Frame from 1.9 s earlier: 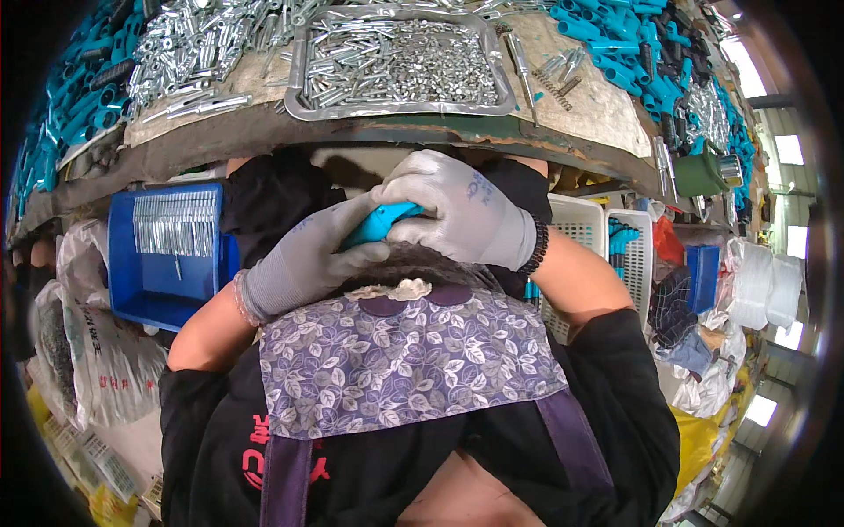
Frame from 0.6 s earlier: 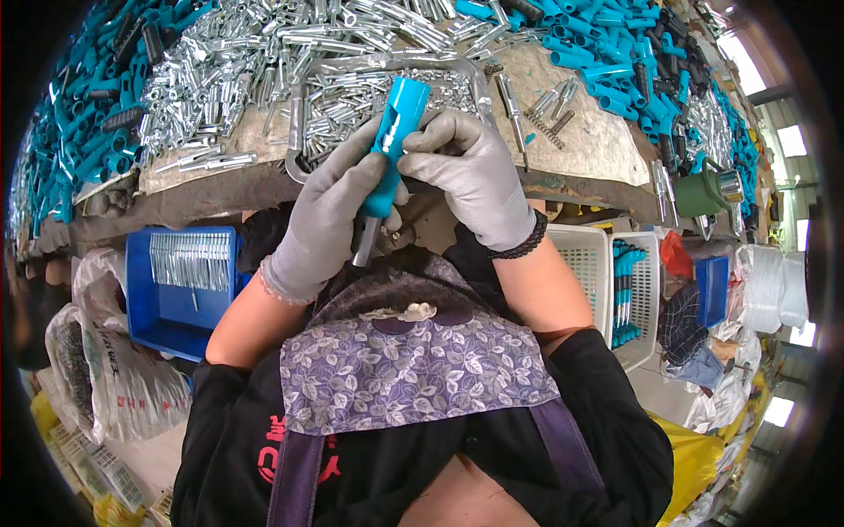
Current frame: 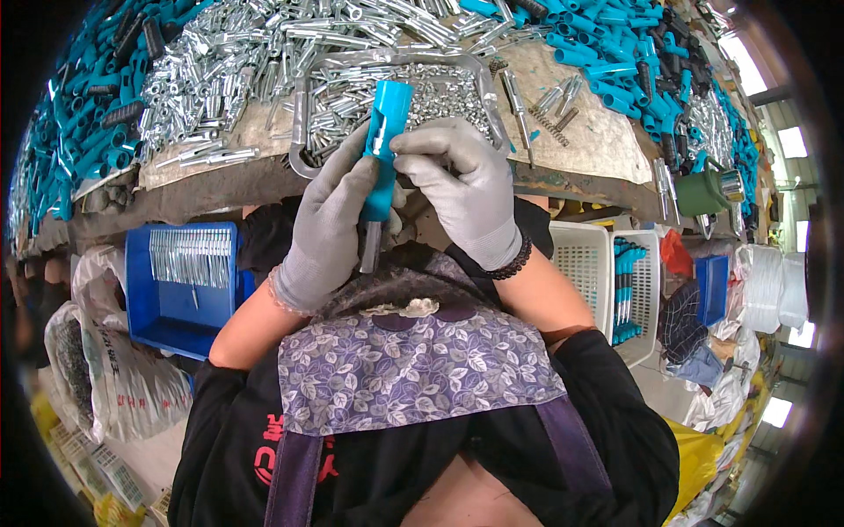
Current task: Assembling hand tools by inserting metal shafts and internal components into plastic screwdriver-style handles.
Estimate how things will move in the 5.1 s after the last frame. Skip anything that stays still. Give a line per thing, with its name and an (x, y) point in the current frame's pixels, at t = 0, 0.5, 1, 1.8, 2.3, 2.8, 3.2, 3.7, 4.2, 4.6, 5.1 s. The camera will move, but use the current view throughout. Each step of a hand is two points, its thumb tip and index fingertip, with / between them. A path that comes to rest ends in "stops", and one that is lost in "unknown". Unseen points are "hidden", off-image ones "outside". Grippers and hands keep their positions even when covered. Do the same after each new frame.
teal tube housing with metal barrel: (381, 169) (382, 166) (365, 175) (376, 185) (298, 142) (210, 173) (207, 165) (312, 270) (414, 270) (423, 248) (417, 234)
black ribbed grip sleeve: hidden hidden hidden hidden hidden hidden hidden (347, 211) (445, 214) (456, 195) (456, 220)
coil spring: (549, 126) (549, 126) (549, 126) (549, 126) (549, 126) (549, 126) (549, 126) (549, 126) (529, 152) (511, 176) (486, 208)
left hand: (365, 160)/(383, 134) (390, 174)/(396, 148) (355, 127)/(390, 157) (330, 146)/(407, 173) (259, 117)/(311, 118) (177, 159)/(216, 138) (171, 156)/(222, 136) (316, 240)/(353, 236) (443, 237)/(446, 232) (454, 203)/(449, 212) (455, 245)/(453, 207)
right hand: (400, 165)/(399, 153) (416, 154)/(414, 151) (454, 120)/(446, 114) (399, 171)/(402, 154) (309, 225)/(331, 257) outside outside (377, 226)/(340, 173) (525, 162)/(528, 134) (563, 175)/(563, 158) (514, 145)/(504, 142)

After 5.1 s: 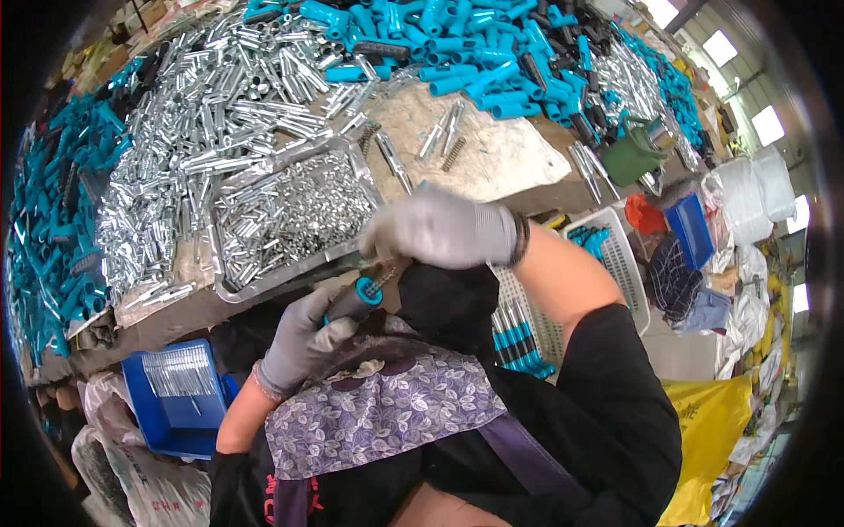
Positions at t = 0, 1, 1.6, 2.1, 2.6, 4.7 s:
teal tube housing with metal barrel: (326, 323) (271, 357) hidden hidden hidden (185, 359)
black ribbed grip sleeve: (356, 300) (292, 328) (313, 351) (310, 332) (338, 363) (164, 393)
teal pistol-grip handle: hidden (354, 266) (376, 329) (358, 281) (383, 351) (151, 417)
left hand: (355, 326)/(356, 286) (296, 351)/(293, 322) (313, 373)/(321, 345) (322, 358)/(295, 320) (330, 383)/(321, 349) (166, 367)/(174, 340)
right hand: (381, 218)/(379, 214) (393, 275)/(364, 229) (388, 345)/(343, 316) (367, 315)/(357, 235) (374, 309)/(341, 256) (193, 162)/(188, 157)

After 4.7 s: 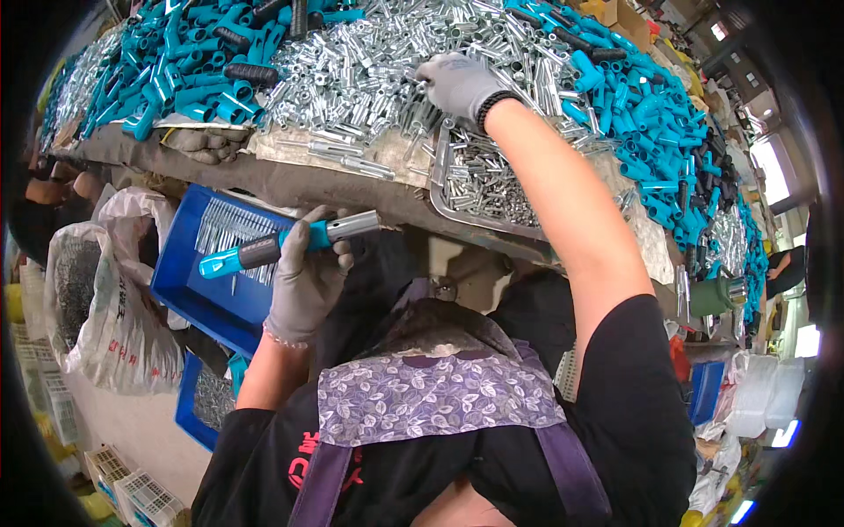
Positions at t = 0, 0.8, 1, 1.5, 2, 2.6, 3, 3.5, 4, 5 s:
teal tube housing with metal barrel: (320, 235) (405, 273) (437, 287) (438, 298) (429, 291) (430, 289) (422, 277) (416, 287) (427, 280) (418, 288)
black ribbed grip sleeve: (261, 250) (337, 266) (374, 278) (371, 291) (375, 277) (370, 283) (366, 262) (350, 272) (366, 261) (351, 276)
teal pistol-grip handle: (220, 263) (289, 261) (331, 269) (321, 286) (335, 266) (321, 275) (322, 248) (286, 258) (303, 244) (284, 262)
silver metal nozzle tip: hidden (492, 278) (516, 310) (519, 316) (503, 313) (506, 299) (485, 296) (486, 304) (494, 299) (477, 303)
left hand: (293, 227)/(320, 209) (385, 255)/(418, 244) (429, 273)/(453, 262) (473, 315)/(479, 292) (464, 297)/(466, 279) (467, 296)/(472, 270) (456, 288)/(463, 273) (451, 298)/(449, 277) (461, 289)/(470, 278) (455, 300)/(454, 282)
right hand: (435, 81)/(426, 74) (487, 288)/(481, 262) (513, 318)/(516, 291) (519, 317)/(508, 293) (500, 315)/(498, 296) (492, 307)/(496, 272) (488, 310)/(490, 296) (491, 299)/(479, 290) (483, 312)/(479, 290) (487, 294)/(477, 304)

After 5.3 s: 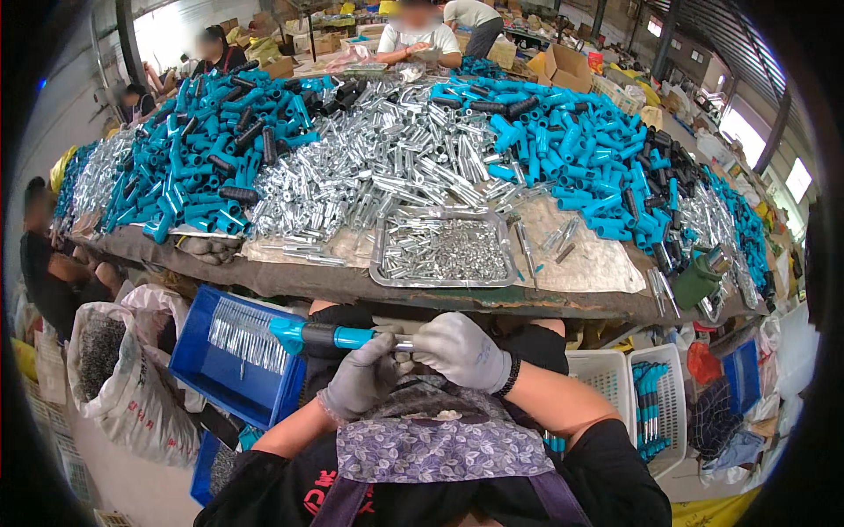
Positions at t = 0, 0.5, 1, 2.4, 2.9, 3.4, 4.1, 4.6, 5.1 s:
teal tube housing with metal barrel: (361, 339) (368, 346) (376, 356) (370, 355) (373, 335) (342, 332) (305, 321) (320, 324) (369, 360)
black ribbed grip sleeve: (319, 336) (317, 340) (322, 355) (315, 331) (318, 310) (291, 324) (253, 324) (277, 325) (311, 357)
teal pistol-grip handle: (286, 332) (271, 333) (273, 352) (263, 306) (273, 289) (248, 317) (209, 322) (250, 325) (269, 354)
silver metal nozzle tip: (407, 345) (433, 351) (436, 352) (436, 376) (422, 353) hidden hidden hidden hidden
silver metal nozzle tip: hidden hidden hidden hidden hidden hidden hidden (424, 292) (432, 362)
left hand: (389, 337)/(401, 334) (399, 348)/(406, 335) (408, 360)/(410, 346) (399, 363)/(404, 354) (405, 353)/(412, 339) (381, 331)/(384, 319) (330, 318)/(334, 307) (339, 318)/(357, 305) (398, 364)/(406, 342)
right hand: (418, 356)/(416, 339) (430, 358)/(427, 342) (437, 354)/(438, 348) (418, 391)/(422, 372) (421, 371)/(424, 354) (559, 348)/(561, 351) (369, 171)/(372, 164) (416, 300)/(415, 281) (444, 353)/(426, 334)

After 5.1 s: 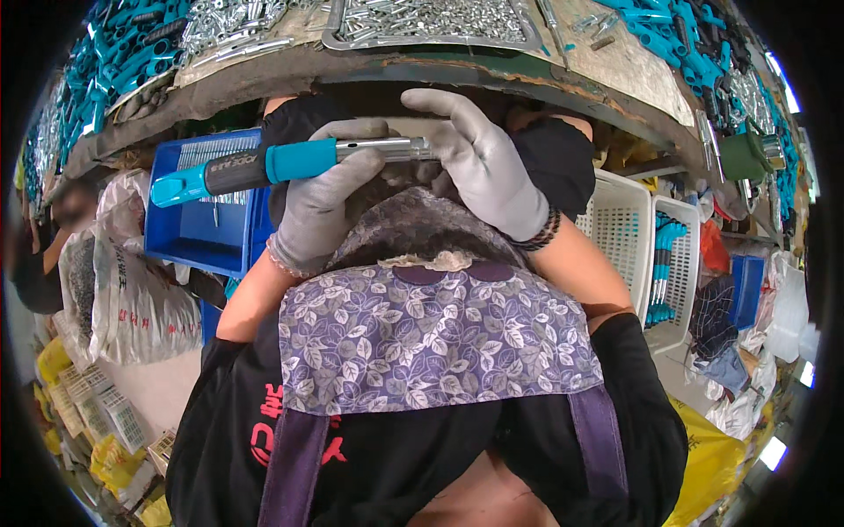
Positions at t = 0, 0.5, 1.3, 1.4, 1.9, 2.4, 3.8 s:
teal tube housing with metal barrel: (320, 155) (331, 150) (329, 147) (347, 147) (357, 147) (368, 144) (437, 150)
black ribbed grip sleeve: (236, 171) (254, 162) (261, 157) (283, 154) (291, 150) (302, 136) (464, 142)
teal pistol-grip handle: (177, 187) (198, 176) (203, 169) (224, 164) (225, 159) (235, 134) (499, 150)
silver metal nozzle tip: (417, 148) (430, 146) (431, 144) (425, 148) (444, 154) (451, 163) hidden
left hand: (363, 156)/(377, 124) (370, 146)/(383, 123) (382, 161)/(392, 138) (387, 159)/(395, 141) (393, 140)/(407, 148) (412, 154)/(422, 142) (412, 131)/(398, 123)
right hand: (433, 130)/(407, 108) (426, 154)/(425, 113) (432, 158)/(430, 109) (440, 162)/(436, 121) (437, 156)/(442, 148) (436, 173)/(453, 157) (489, 145)/(492, 145)

